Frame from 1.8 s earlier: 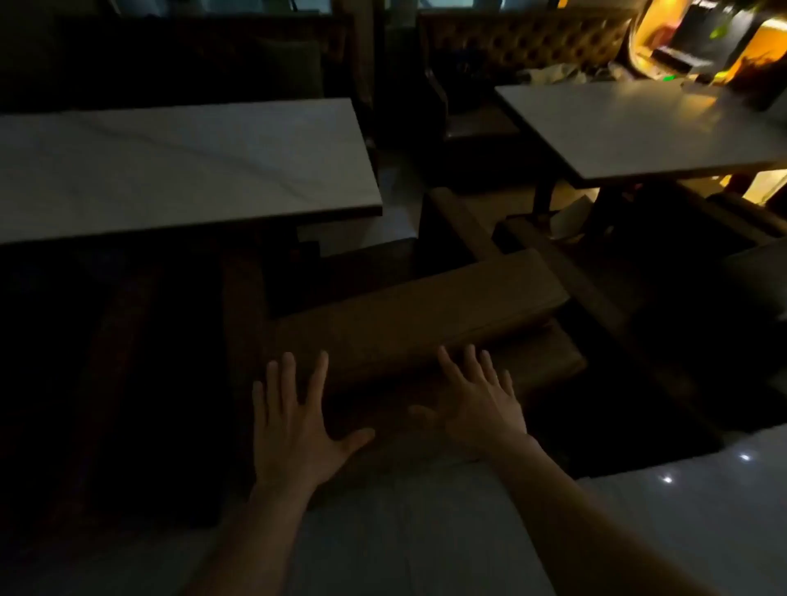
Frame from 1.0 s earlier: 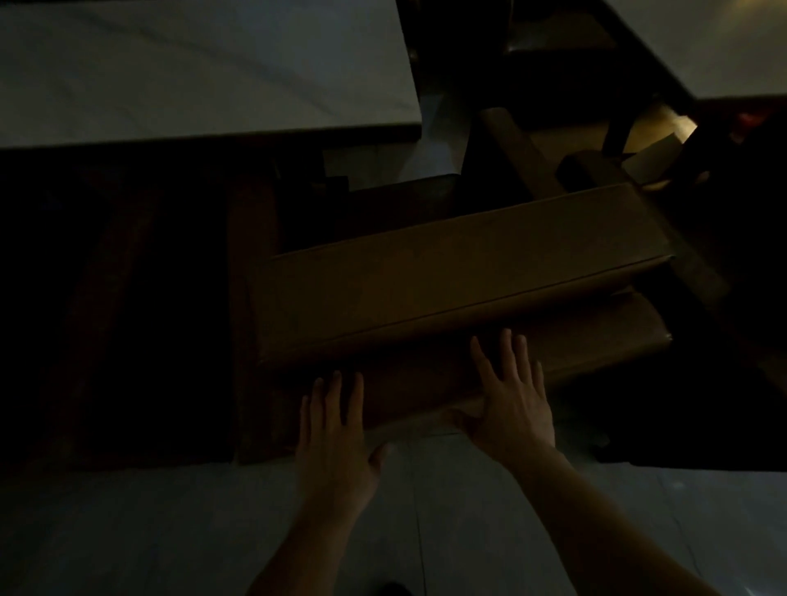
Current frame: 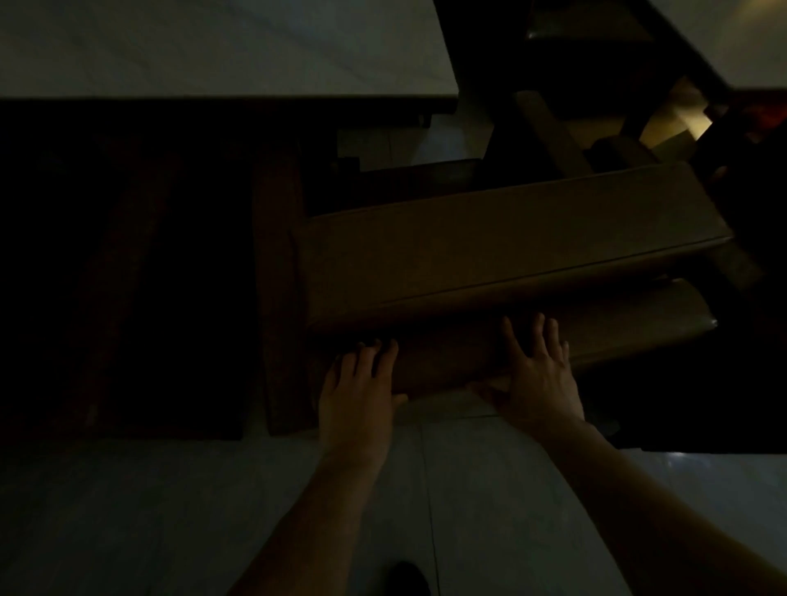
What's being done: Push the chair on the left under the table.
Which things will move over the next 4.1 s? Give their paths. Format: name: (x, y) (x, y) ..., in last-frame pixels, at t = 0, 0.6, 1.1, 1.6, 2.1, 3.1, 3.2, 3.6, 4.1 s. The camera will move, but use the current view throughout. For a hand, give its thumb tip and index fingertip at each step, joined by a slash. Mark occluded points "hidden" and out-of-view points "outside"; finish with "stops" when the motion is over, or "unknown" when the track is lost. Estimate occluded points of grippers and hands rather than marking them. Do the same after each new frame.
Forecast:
brown leather armchair: (498, 252) (472, 277) (470, 289) (458, 267) (707, 260) stops
left hand: (408, 389)/(390, 337) (344, 425)/(333, 372) (324, 458)/(314, 398) (319, 412)/(306, 355) (415, 499)/(360, 378) unknown
right hand: (467, 377)/(510, 312) (411, 420)/(465, 351) (395, 437)/(451, 372) (393, 423)/(439, 349) (439, 495)/(487, 381) unknown

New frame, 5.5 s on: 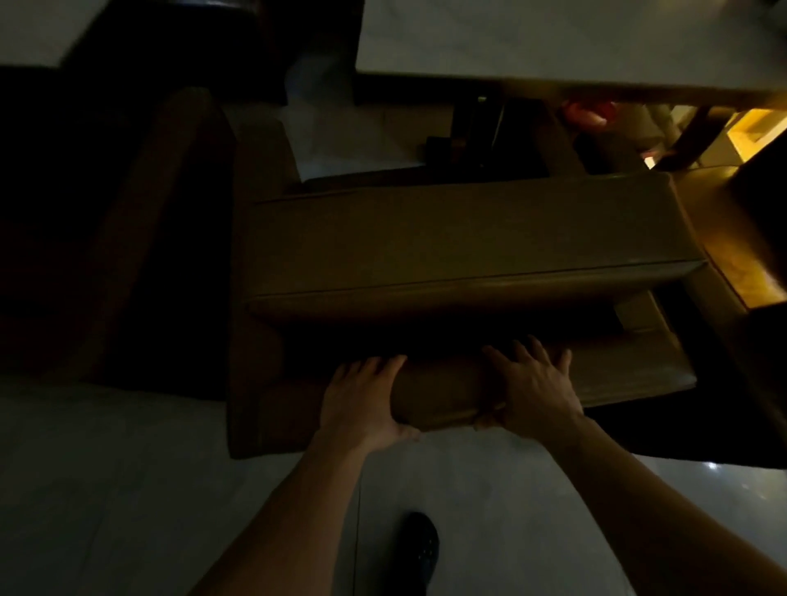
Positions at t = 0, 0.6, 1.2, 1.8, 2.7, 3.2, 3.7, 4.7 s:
brown leather armchair: (461, 252) (455, 295) (456, 267) (437, 227) (416, 243) stops
brown leather armchair: (750, 246) (750, 246) (750, 246) (750, 246) (750, 246) (750, 246) (750, 246) outside
left hand: (424, 432)/(404, 349) (354, 505)/(346, 410) (340, 453)/(342, 367) (343, 374)/(339, 303) (396, 393)/(389, 287) outside outside outside
right hand: (471, 418)/(483, 335) (412, 503)/(431, 404) (398, 449)/(415, 356) (393, 372)/(410, 297) (483, 381)/(537, 284) outside outside outside

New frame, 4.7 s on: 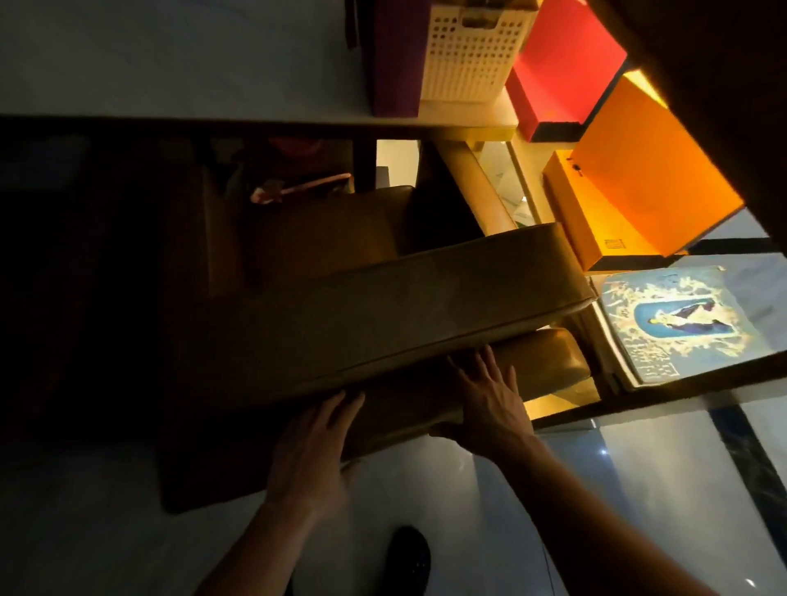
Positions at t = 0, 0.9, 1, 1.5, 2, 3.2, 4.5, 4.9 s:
brown leather armchair: (375, 320) (369, 335) (365, 347) (360, 352) (361, 284) (370, 286) (399, 285) (399, 285)
left hand: (368, 455)/(360, 386) (301, 504)/(300, 443) (281, 521)/(282, 460) (246, 543)/(254, 471) (267, 420)/(271, 365) (268, 419)/(271, 366) (225, 441)/(209, 372) outside
right hand: (429, 430)/(445, 345) (378, 496)/(422, 423) (359, 517)/(411, 445) (327, 524)/(385, 451) (335, 419)/(380, 354) (338, 418)/(381, 355) (292, 433)/(330, 370) (6, 543)/(91, 416)

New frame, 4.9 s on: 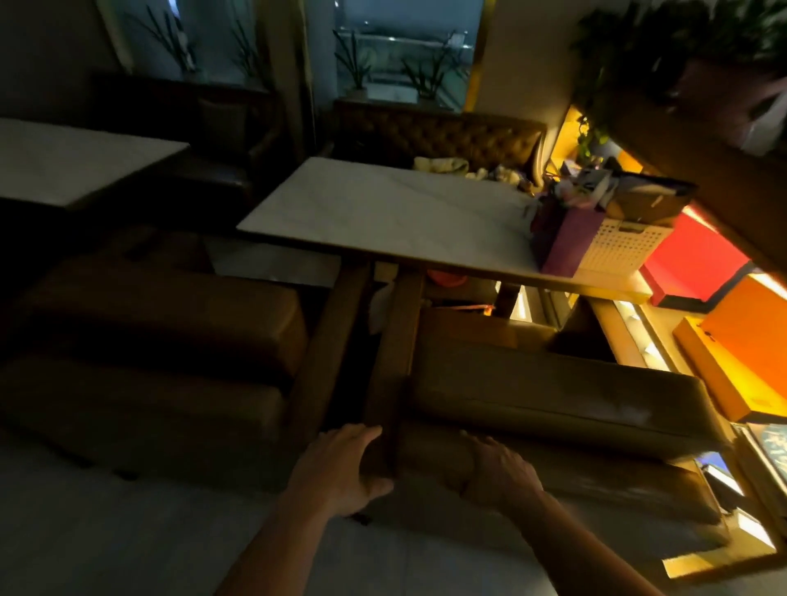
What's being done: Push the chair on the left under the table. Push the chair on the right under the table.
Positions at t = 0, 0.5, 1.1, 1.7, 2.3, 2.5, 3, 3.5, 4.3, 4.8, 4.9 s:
brown leather armchair: (166, 320) (166, 320) (166, 320) (166, 320) (189, 314) (189, 316) (195, 304) (198, 299) (198, 308) stops
left hand: (396, 479)/(383, 419) (218, 450)/(213, 392) (80, 406)/(83, 368) (92, 393)/(112, 346) (76, 399)/(98, 359) (75, 401)/(98, 359) (89, 387)/(113, 347) (92, 382)/(111, 343) (89, 390)/(108, 349) stops
right hand: (440, 484)/(461, 426) (258, 451)/(280, 400) (167, 399)/(204, 363) (144, 406)/(187, 360) (126, 413)/(173, 376) (124, 414)/(169, 375) (136, 401)/(180, 363) (139, 395)/(181, 359) (137, 402)/(178, 364) stops

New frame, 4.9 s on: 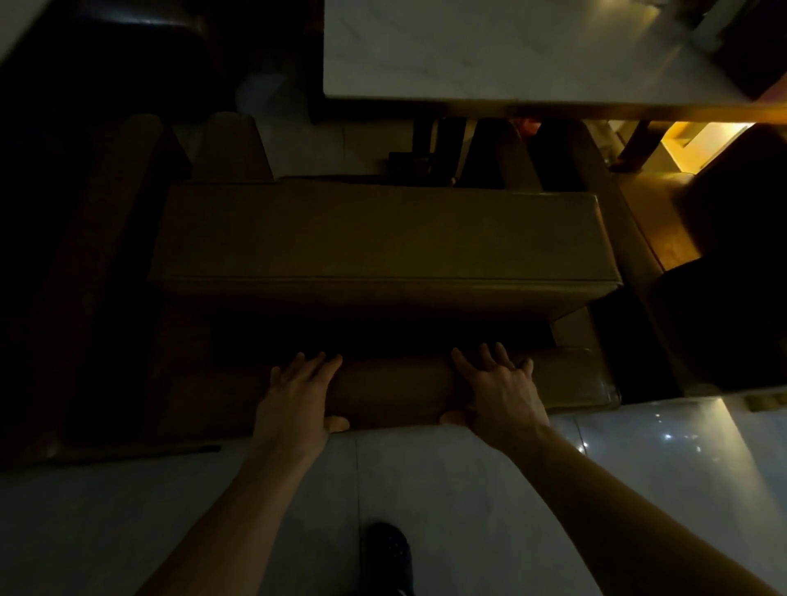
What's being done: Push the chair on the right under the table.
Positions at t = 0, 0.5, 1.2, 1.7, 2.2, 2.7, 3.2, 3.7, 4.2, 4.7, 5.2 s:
brown leather armchair: (55, 276) (55, 276) (55, 276) (55, 276) (55, 276) (55, 276) outside outside outside outside outside
brown leather armchair: (387, 243) (392, 256) (227, 286) stops
left hand: (350, 412)/(338, 344) (353, 418)/(336, 343) outside outside outside outside outside outside outside outside outside
right hand: (440, 411)/(454, 340) (436, 418)/(458, 341) (135, 430)/(184, 342) outside outside outside outside outside outside outside outside

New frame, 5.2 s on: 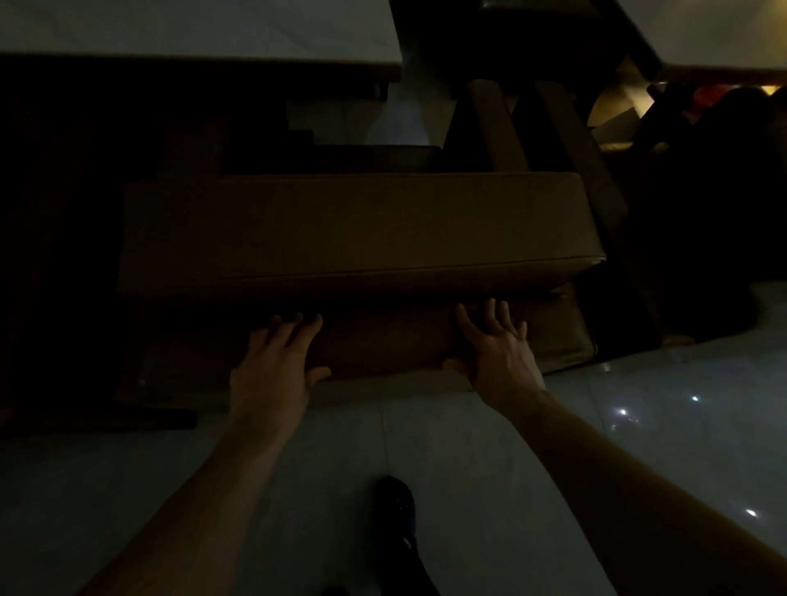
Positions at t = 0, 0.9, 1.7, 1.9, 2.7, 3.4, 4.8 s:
brown leather armchair: (363, 240) (385, 238) (396, 253) (388, 271) (365, 252) (357, 285) (356, 260)
left hand: (326, 368)/(316, 317) (311, 369)/(283, 318) (288, 402)/(267, 351) (268, 426)/(247, 370) (245, 388)/(226, 339) (231, 441)/(214, 387) (236, 406)/(213, 357)
right hand: (444, 356)/(461, 301) (377, 362)/(409, 300) (370, 382)/(400, 326) (354, 405)/(388, 342) (335, 379)/(368, 318) (329, 425)/(359, 358) (328, 392)/(355, 333)

